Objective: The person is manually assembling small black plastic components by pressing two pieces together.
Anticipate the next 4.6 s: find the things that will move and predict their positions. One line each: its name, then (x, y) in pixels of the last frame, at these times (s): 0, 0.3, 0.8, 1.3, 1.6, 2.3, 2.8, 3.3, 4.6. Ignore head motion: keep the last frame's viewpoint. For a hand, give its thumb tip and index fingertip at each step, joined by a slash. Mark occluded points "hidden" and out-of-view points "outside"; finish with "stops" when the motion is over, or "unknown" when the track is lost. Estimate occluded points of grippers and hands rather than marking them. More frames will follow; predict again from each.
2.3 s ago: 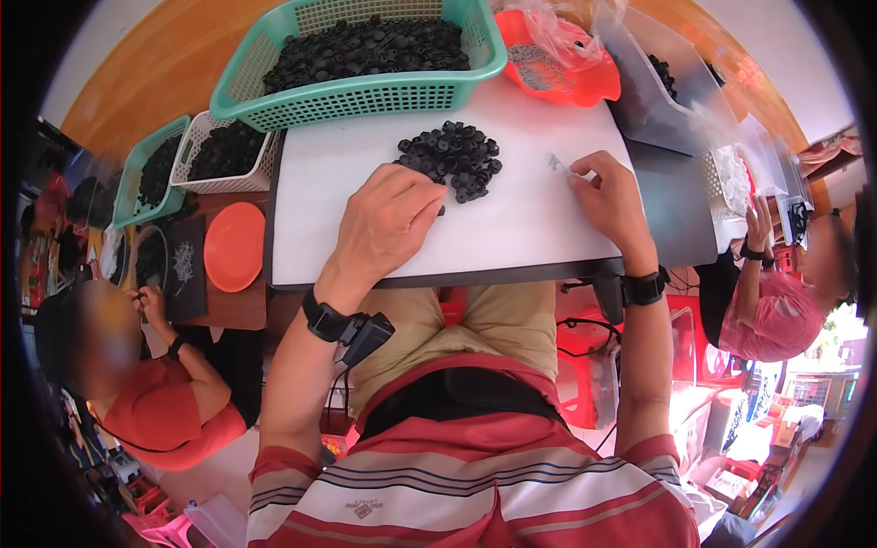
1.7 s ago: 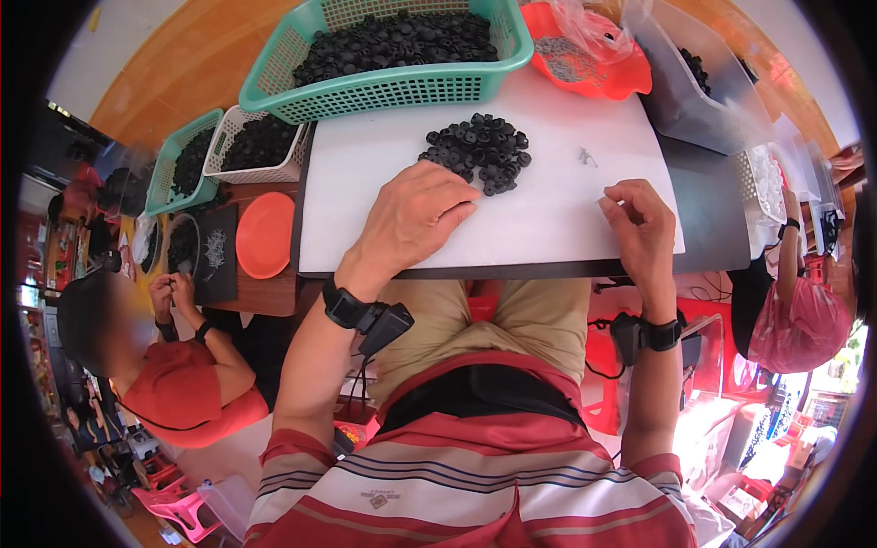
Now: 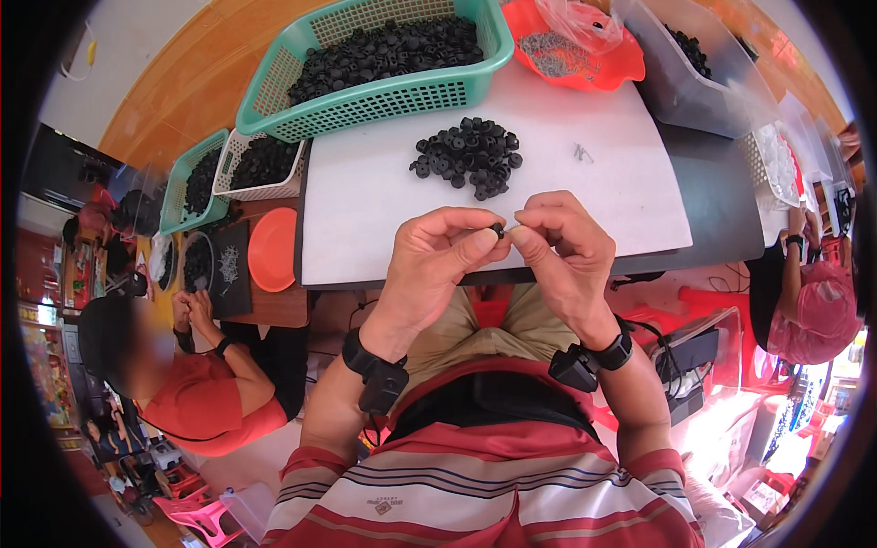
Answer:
small black plastic disc: (497, 230) (502, 232) (508, 236) (513, 240) (518, 243) (518, 240) (523, 239) (539, 224) hidden
small metal pin: (508, 232) (511, 233) (516, 237) (520, 240) (523, 248) (528, 244) (520, 233) (530, 220) hidden
right hand: (511, 235)/(517, 220) (517, 234)/(522, 219) (517, 239)/(525, 226) (513, 255)/(521, 228) (514, 260)/(524, 226) (518, 255)/(526, 230) (517, 249)/(527, 229) (531, 237)/(544, 216) unknown

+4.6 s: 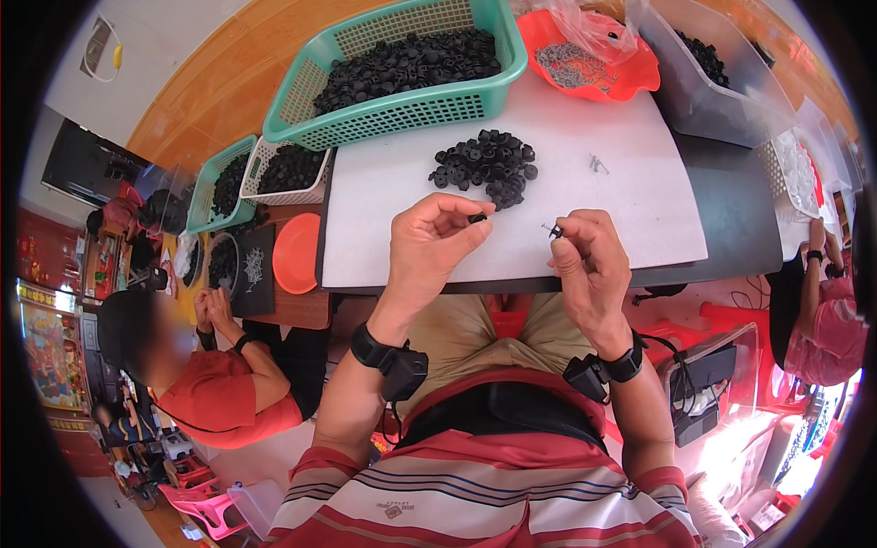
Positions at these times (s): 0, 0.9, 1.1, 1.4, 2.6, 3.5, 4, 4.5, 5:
small black plastic disc: hidden (545, 236) (520, 235) (504, 232) (504, 234) (507, 237) (509, 241) (512, 236) (509, 247)
small metal pin: hidden (536, 231) (511, 232) (496, 229) hidden hidden hidden hidden hidden
round black plastic cap: (477, 218) (477, 218) (479, 220) (485, 224) (497, 232) (503, 236) (507, 241) (509, 236) (508, 247)
left hand: (487, 230)/(477, 210) (458, 218)/(471, 204) (460, 219)/(475, 205) (465, 223)/(480, 207) (481, 233)/(492, 220) (487, 234)/(499, 226) (495, 237)/(505, 229) (498, 232)/(506, 226) (500, 240)/(494, 226)

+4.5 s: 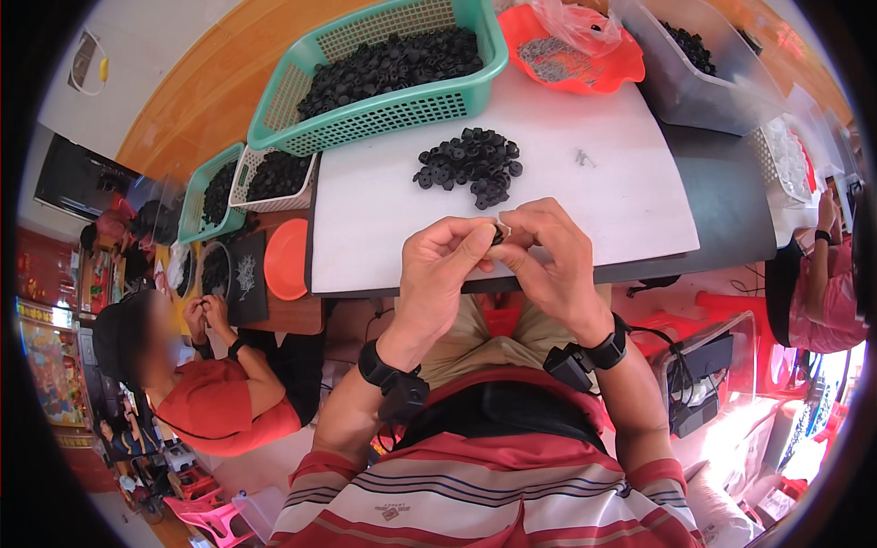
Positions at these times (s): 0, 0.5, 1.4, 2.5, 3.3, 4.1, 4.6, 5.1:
left hand: (484, 231)/(493, 224) (488, 239)/(481, 225) (497, 236)/(497, 228) (359, 117)/(346, 94) (426, 195)/(420, 173) (414, 190)/(411, 168) (413, 187)/(408, 172) (398, 203)/(394, 198)
right hand: (500, 249)/(504, 223) (491, 260)/(487, 227) (493, 257)/(495, 240) (496, 258)/(500, 234) (495, 254)/(496, 237) (493, 252)/(493, 242) stops

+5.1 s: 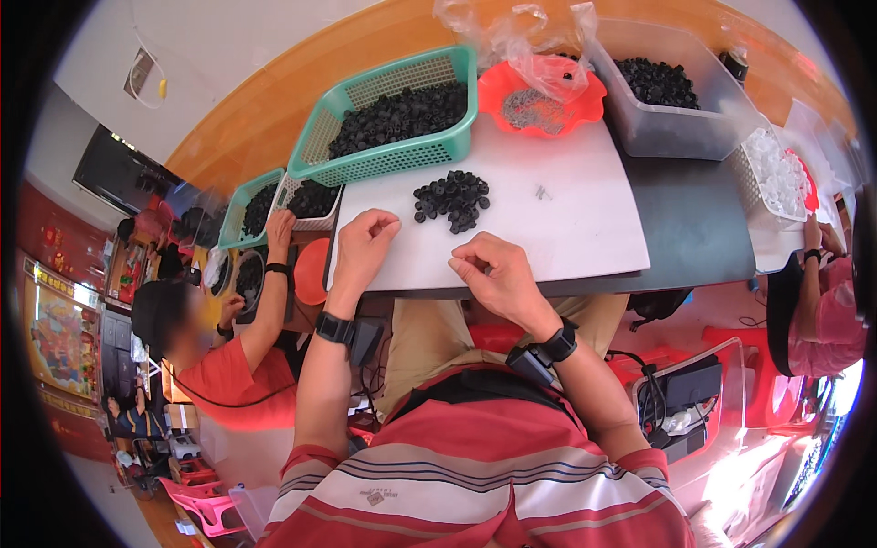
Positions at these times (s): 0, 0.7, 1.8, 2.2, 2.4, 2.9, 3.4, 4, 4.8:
clear plastic bag: (518, 52) (518, 52) (518, 52) (518, 52) (504, 40) (509, 40) (510, 42) (505, 39) (511, 33)
left hand: (397, 228)/(395, 224) (449, 259)/(450, 254) (432, 243)/(427, 235) (438, 247)/(433, 239) (439, 245)/(433, 239) unknown
right hand: (457, 263)/(458, 258) (461, 263)/(452, 246) (506, 22)/(509, 19) (478, 10)/(480, 10) (493, 29)/(493, 32) (501, 22)/(493, 21) (501, 32)/(500, 33) (509, 31)/(504, 28) outside

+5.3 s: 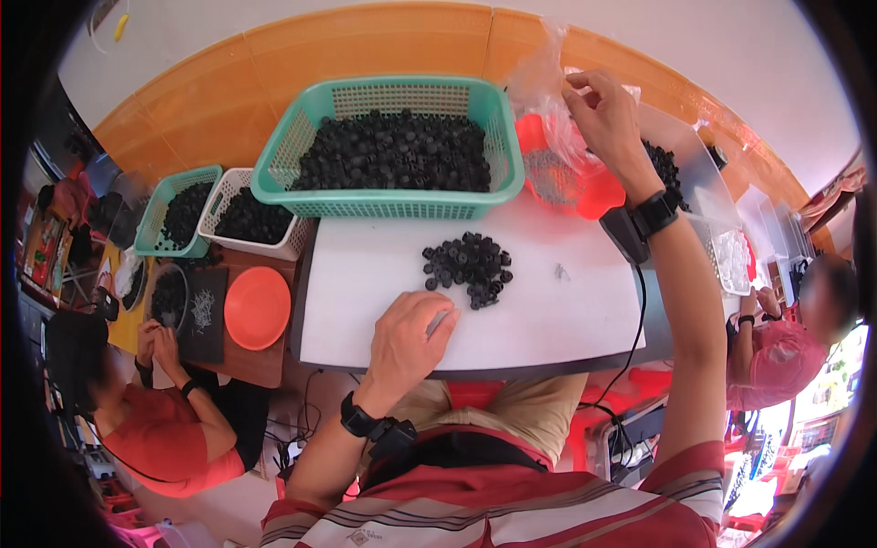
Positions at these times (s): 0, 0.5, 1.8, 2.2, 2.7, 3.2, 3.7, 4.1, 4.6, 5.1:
clear plastic bag: (545, 89) (573, 139) stops
small black plastic disc: hidden hidden hidden hidden (485, 297) (487, 305) (485, 336) stops
small metal pin: hidden hidden hidden hidden hidden (565, 291) (565, 291) (567, 286) (551, 307) (498, 350)
right hand: (569, 91)/(575, 78) (577, 260)/(579, 252) (573, 293)/(576, 279) (554, 295)/(556, 283) (499, 309)/(492, 294) (498, 314)/(495, 299) (510, 345)/(506, 332) (574, 293)/(573, 284) (561, 309)/(563, 301) (506, 351)/(515, 343)

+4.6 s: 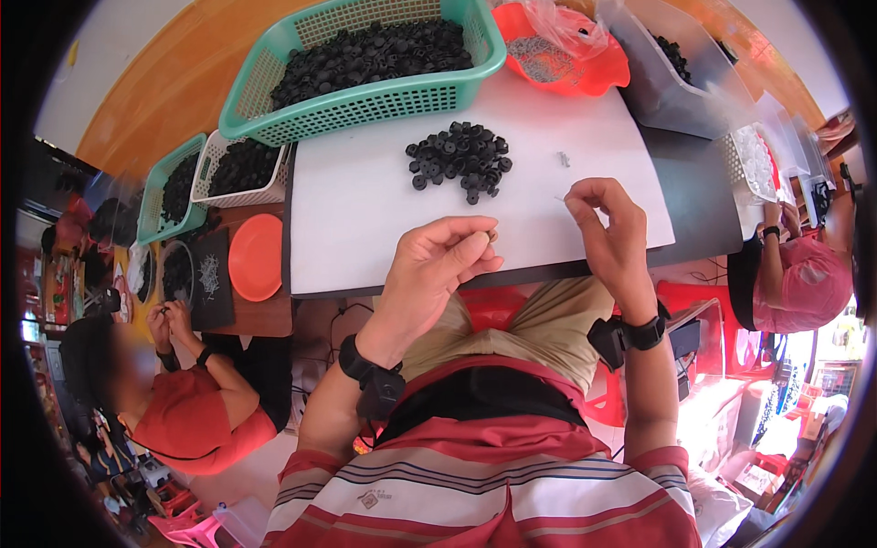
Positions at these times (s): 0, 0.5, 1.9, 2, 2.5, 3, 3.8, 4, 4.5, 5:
small black plastic disc: (491, 236) (489, 243) (504, 249) (504, 249) (500, 246) (490, 250) (484, 251) (481, 250) (476, 255) (471, 251)
small metal pin: (560, 199) (501, 250) (508, 248) (509, 250) (507, 248) hidden hidden hidden hidden hidden
round black plastic cap: hidden hidden hidden hidden hidden hidden (509, 183) (502, 187) (503, 210) (491, 220)
left hand: (478, 239)/(492, 224) (472, 239)/(486, 230) (490, 253)/(496, 242) (489, 252)/(497, 239) (489, 251)/(494, 237) (474, 251)/(477, 241) (472, 258)/(474, 246) (472, 259)/(473, 248) (466, 261)/(468, 246) (459, 256)/(461, 248)
right hand: (573, 202)/(574, 193) (513, 252)/(521, 241) (515, 253)/(524, 243) (514, 254)/(523, 243) (503, 264)/(514, 243) (513, 189)/(500, 166) (512, 195)/(514, 175) (512, 199)/(512, 180) (512, 222)/(507, 200) (498, 259)/(488, 234)

